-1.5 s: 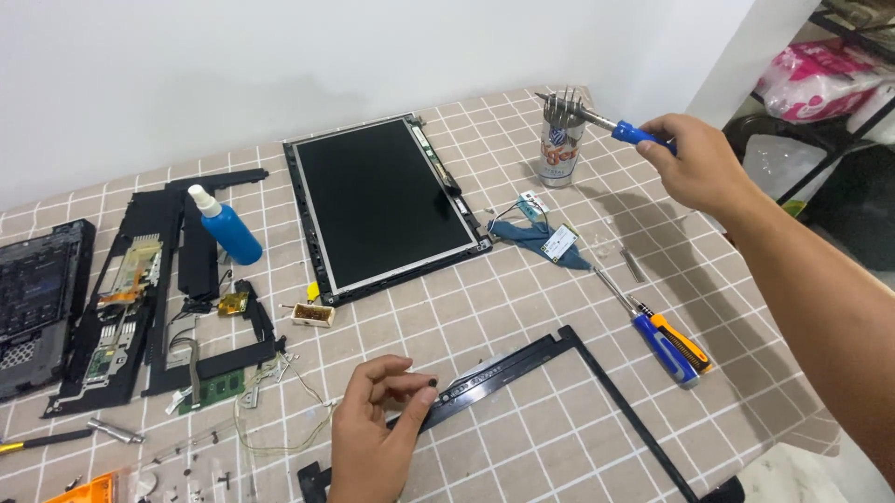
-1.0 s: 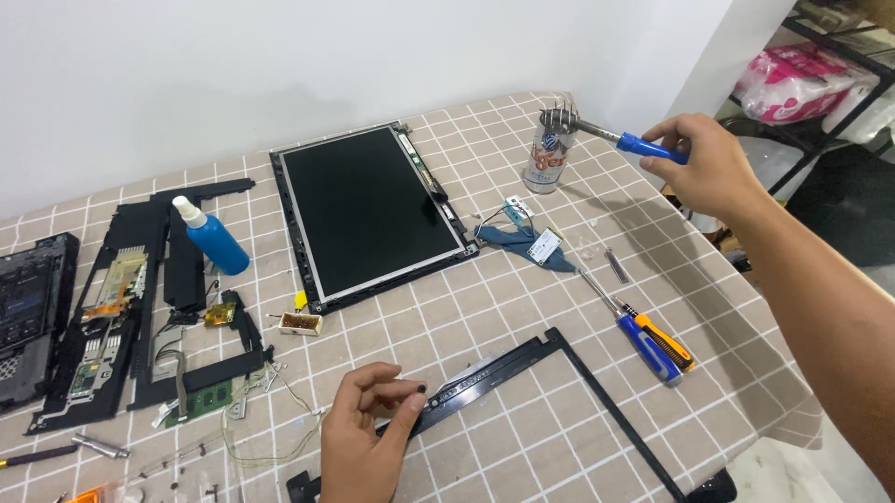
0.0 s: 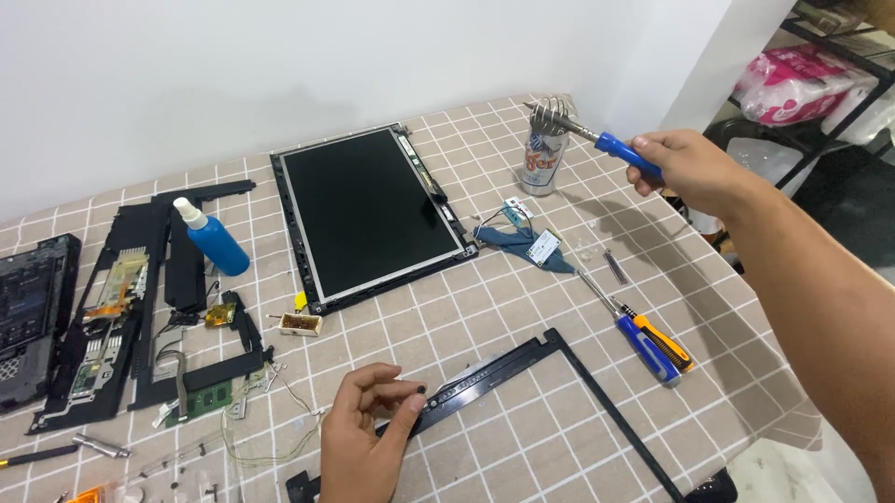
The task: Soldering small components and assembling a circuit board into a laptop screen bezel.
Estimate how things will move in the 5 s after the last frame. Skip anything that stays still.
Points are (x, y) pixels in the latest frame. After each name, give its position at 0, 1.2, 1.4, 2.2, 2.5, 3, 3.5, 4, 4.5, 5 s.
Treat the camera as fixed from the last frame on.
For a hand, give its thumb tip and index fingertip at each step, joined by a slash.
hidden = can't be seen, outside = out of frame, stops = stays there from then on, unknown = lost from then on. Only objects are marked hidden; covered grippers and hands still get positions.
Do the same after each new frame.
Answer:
blue-handled soldering iron: (601, 141) (611, 142) (609, 145) (608, 147) (607, 148) (629, 143) (610, 141) (597, 135) (585, 131) (576, 127)
right hand: (638, 139)/(617, 161) (629, 163)/(631, 147) (626, 171)/(633, 150) (620, 176)/(627, 148) (623, 174)/(627, 156) (650, 155)/(656, 148) (629, 147)/(630, 156) (618, 151)/(626, 140) (611, 140)/(610, 137) (593, 145)/(598, 123)

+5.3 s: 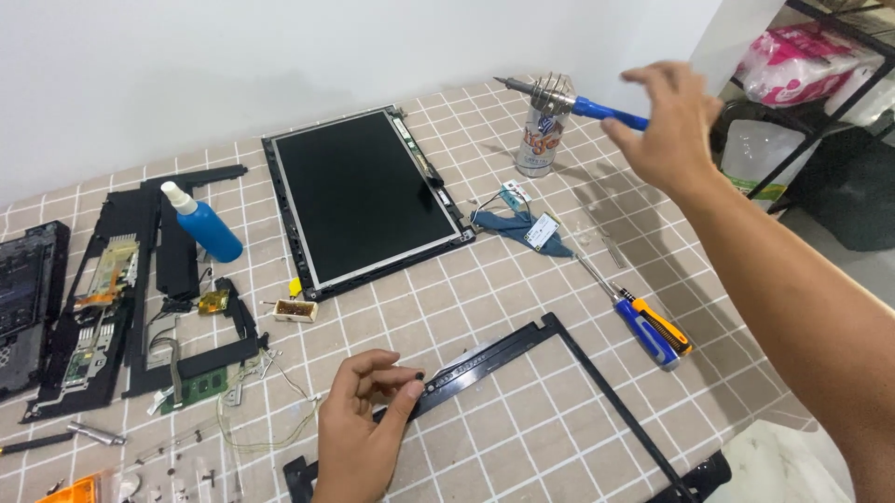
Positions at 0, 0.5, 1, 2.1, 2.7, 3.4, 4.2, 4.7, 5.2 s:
blue-handled screwdriver: (629, 314) (630, 303) (549, 488) outside (520, 471) outside (493, 468) (547, 418) (632, 361)
orange and black screwdriver: (656, 320) (654, 309) (644, 237) stops
tiny black component: (420, 376) (421, 376) (423, 383) (423, 391) (437, 398) (442, 400) (436, 396) (433, 390) (398, 366)
left hand: (417, 384)/(398, 357) (418, 383)/(401, 357) (421, 392)/(402, 362) (420, 401)/(409, 388) (435, 407)/(431, 401) (440, 410)/(413, 385) (434, 405)/(406, 388) (431, 400)/(400, 379) (398, 375)/(401, 357)
right hand: (602, 121)/(620, 78) (617, 309)/(621, 294) (522, 453)/(512, 453) (472, 456)/(450, 434) (503, 433)/(489, 412) (505, 461)/(473, 444) (472, 445)/(459, 422) (502, 411)/(496, 392) (579, 346)/(578, 324)

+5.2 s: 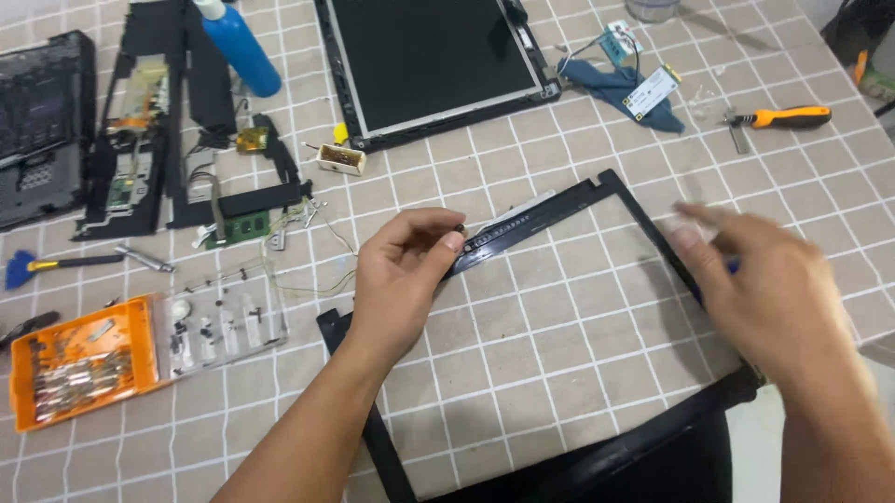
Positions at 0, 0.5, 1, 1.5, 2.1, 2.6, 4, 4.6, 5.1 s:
blue-handled screwdriver: (730, 264) (715, 223) (727, 219) stops
tiny black component: (459, 228) (475, 241) (461, 239) (456, 232) (477, 235) (486, 212) (476, 225) (482, 225) (465, 239)
black laptop screen bezel: (482, 245) (482, 245) (482, 245) (482, 245) (490, 226) (495, 223) (465, 239) (463, 245) (461, 253)
left hand: (457, 238)/(462, 219) (477, 247)/(473, 241) (456, 244)/(451, 239) (458, 242)/(452, 227) (472, 254)/(475, 237) (481, 220)/(486, 210) (422, 159)/(420, 213) (440, 255)/(443, 216) (440, 253)/(461, 216)
right hand: (678, 234)/(677, 212) (667, 234)/(673, 188) (518, 353)/(475, 288) (557, 291)/(494, 256) (527, 209)/(544, 205) (526, 171)/(513, 156) (486, 220)/(481, 212) (489, 227)/(485, 217) (476, 248)/(470, 235)

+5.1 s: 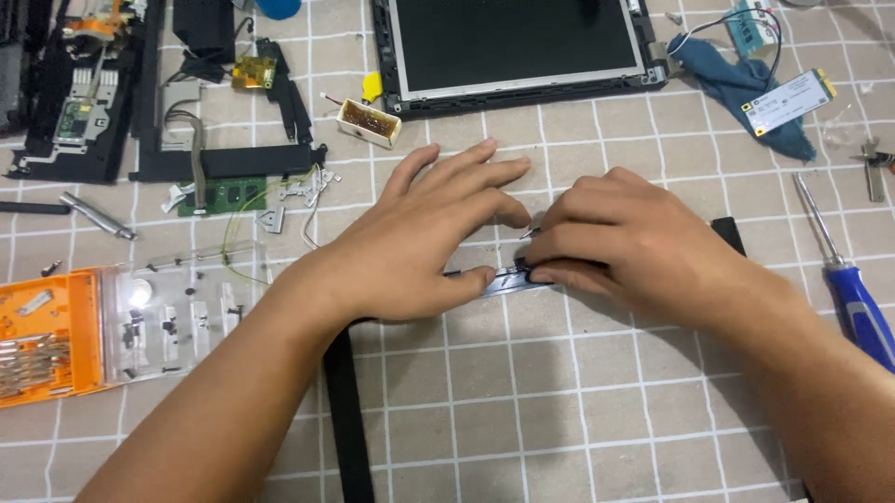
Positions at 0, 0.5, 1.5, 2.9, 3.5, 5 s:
tiny black component: (522, 264) (523, 264) (521, 265) (529, 281) (529, 267) (518, 271)
right hand: (534, 278)/(529, 260) (545, 277)/(534, 264) (531, 272)/(531, 248) (545, 297)/(538, 282) (549, 289)/(540, 266) (537, 275)/(525, 267)

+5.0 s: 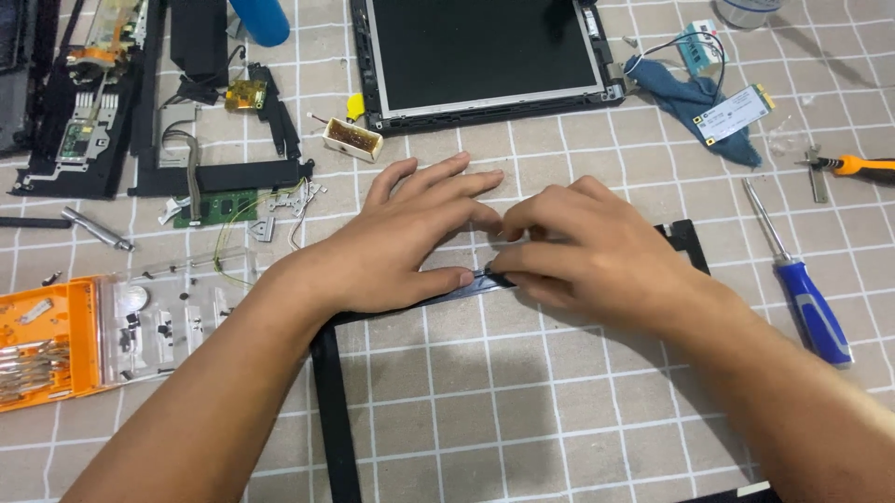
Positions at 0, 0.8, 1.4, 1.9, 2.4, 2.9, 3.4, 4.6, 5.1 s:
tiny black component: (489, 270) (493, 268) (495, 267) (497, 268) (499, 264) (489, 273) (495, 266) (488, 268) (510, 272)
right hand: (508, 273)/(495, 265) (506, 251)/(494, 254) (512, 277)/(512, 271) (531, 287)/(509, 265) (520, 271)/(506, 252) (509, 274)/(498, 270) (510, 273)/(502, 261) (512, 280)/(496, 264) (528, 276)/(526, 270)

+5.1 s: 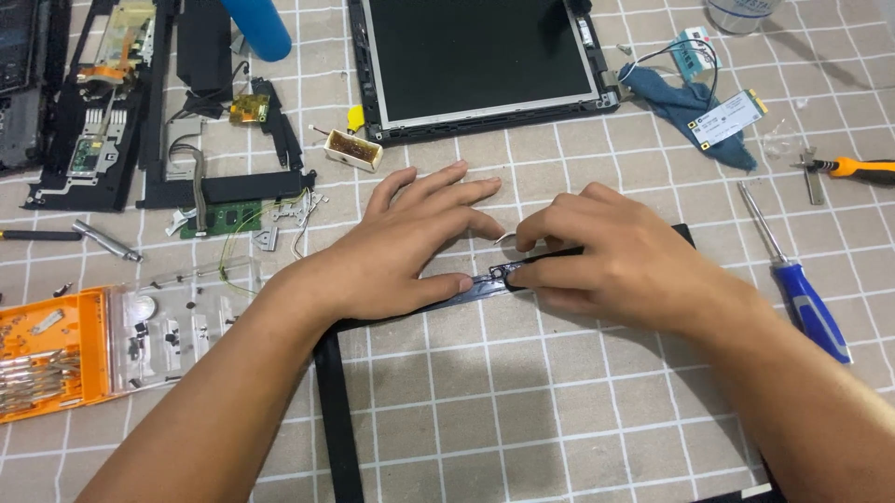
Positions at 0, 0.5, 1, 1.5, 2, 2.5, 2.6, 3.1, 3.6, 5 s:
right hand: (524, 281)/(522, 275) (529, 288)/(517, 272) (518, 287)/(510, 276) (524, 284)/(510, 265) (514, 293)/(503, 274) (542, 273)/(517, 259) (535, 286)/(508, 275) (522, 281)/(500, 269) (549, 303)/(512, 278) (540, 294)/(507, 278)

